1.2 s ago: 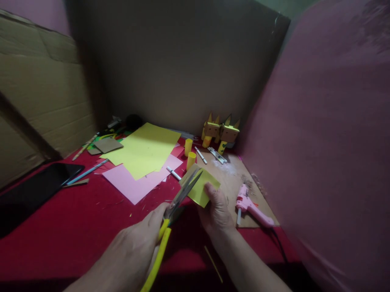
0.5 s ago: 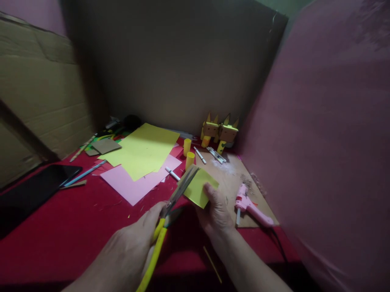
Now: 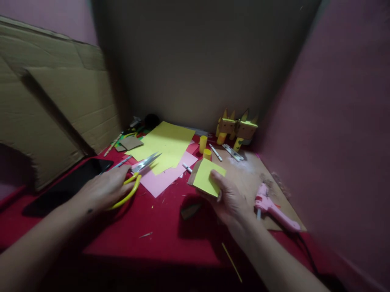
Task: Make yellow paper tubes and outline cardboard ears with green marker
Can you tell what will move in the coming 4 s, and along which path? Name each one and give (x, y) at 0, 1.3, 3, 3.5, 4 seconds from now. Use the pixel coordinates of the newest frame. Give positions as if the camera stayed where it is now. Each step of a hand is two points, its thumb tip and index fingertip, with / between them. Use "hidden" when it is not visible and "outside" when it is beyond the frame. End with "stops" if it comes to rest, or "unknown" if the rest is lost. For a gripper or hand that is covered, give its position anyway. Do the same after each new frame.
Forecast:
small yellow paper square: (208, 178) (181, 169) hidden hidden hidden
small cardboard box: (196, 180) (189, 186) (188, 186) (192, 183) (193, 184)
pink hot glue gun: (271, 207) (271, 207) (270, 207) (286, 196) (219, 175)
right hand: (210, 171)/(208, 167) (179, 197)/(191, 173) (277, 216)/(275, 198) (262, 202)/(259, 186) (206, 183)/(205, 189)

